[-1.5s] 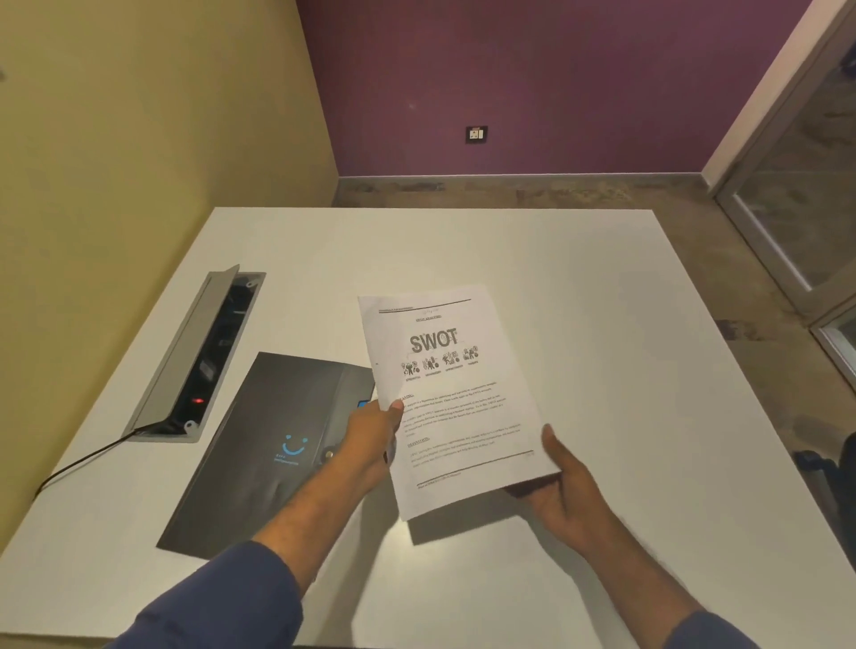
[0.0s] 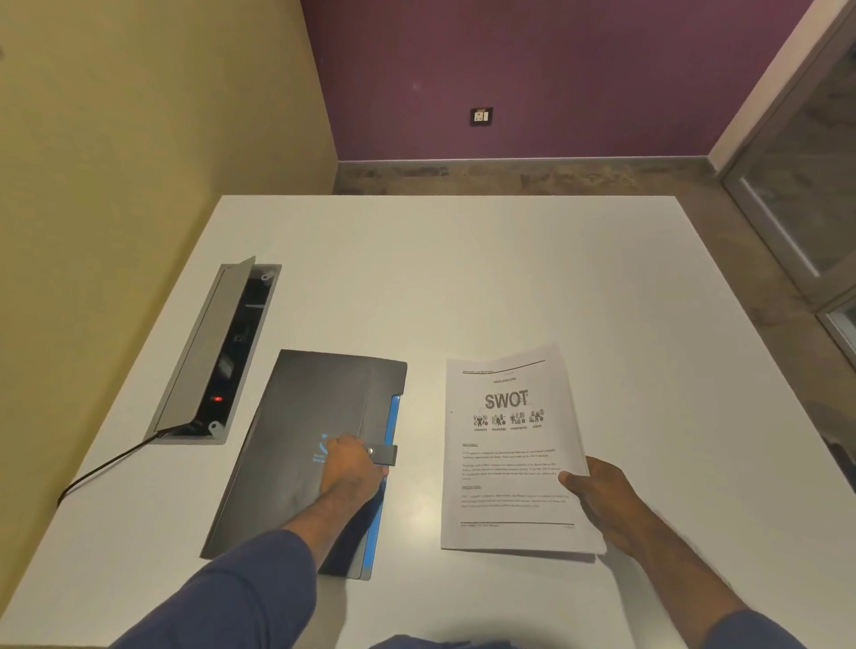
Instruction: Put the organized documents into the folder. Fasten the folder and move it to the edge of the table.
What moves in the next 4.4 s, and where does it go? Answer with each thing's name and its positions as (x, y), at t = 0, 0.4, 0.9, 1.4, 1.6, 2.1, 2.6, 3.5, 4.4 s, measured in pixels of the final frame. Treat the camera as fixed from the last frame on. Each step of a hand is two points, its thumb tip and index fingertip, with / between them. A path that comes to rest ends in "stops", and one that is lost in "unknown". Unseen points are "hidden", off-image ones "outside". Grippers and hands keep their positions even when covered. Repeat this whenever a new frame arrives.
stack of printed SWOT documents: (515, 455) (526, 450) (529, 449) (529, 381) (531, 325) (488, 303) (457, 369) (425, 379) (464, 409)
black expanding folder with blue dividers: (310, 455) (322, 449) (326, 448) (365, 435) (387, 423) (456, 440) (455, 427) (458, 435) (450, 439)
left hand: (384, 466)/(366, 456) (393, 453)/(384, 443) (393, 451)/(403, 420) (374, 398)/(371, 393) (374, 381)/(375, 373) (410, 372)/(420, 361) (430, 369)/(415, 332) (422, 391)/(417, 351) (452, 388)/(445, 331)
right hand: (562, 479)/(556, 464) (575, 477)/(567, 461) (574, 478)/(565, 463) (579, 417)/(575, 399) (587, 367)/(580, 344) (553, 332)/(520, 318) (479, 379)/(481, 351) (425, 430)/(433, 420) (509, 375)/(505, 366)

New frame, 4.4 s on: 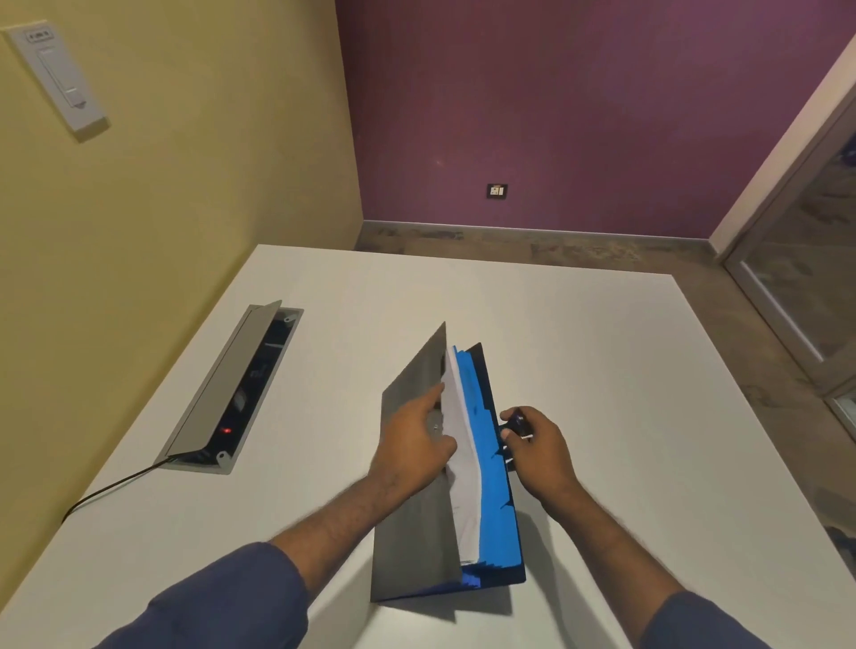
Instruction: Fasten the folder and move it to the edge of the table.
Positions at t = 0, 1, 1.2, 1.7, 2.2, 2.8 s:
black expanding folder with blue dividers: (445, 479) (463, 486) (463, 488) (462, 488) (463, 486) (444, 486)
left hand: (451, 433)/(448, 380) (463, 523)/(437, 452) (462, 523)/(436, 451) (464, 522)/(437, 450) (443, 493)/(407, 446) (385, 497)/(382, 480)
right hand: (505, 426)/(502, 418) (519, 455)/(516, 454) (516, 467)/(519, 463) (507, 467)/(517, 464) (510, 466)/(530, 458) (521, 497)/(511, 498)

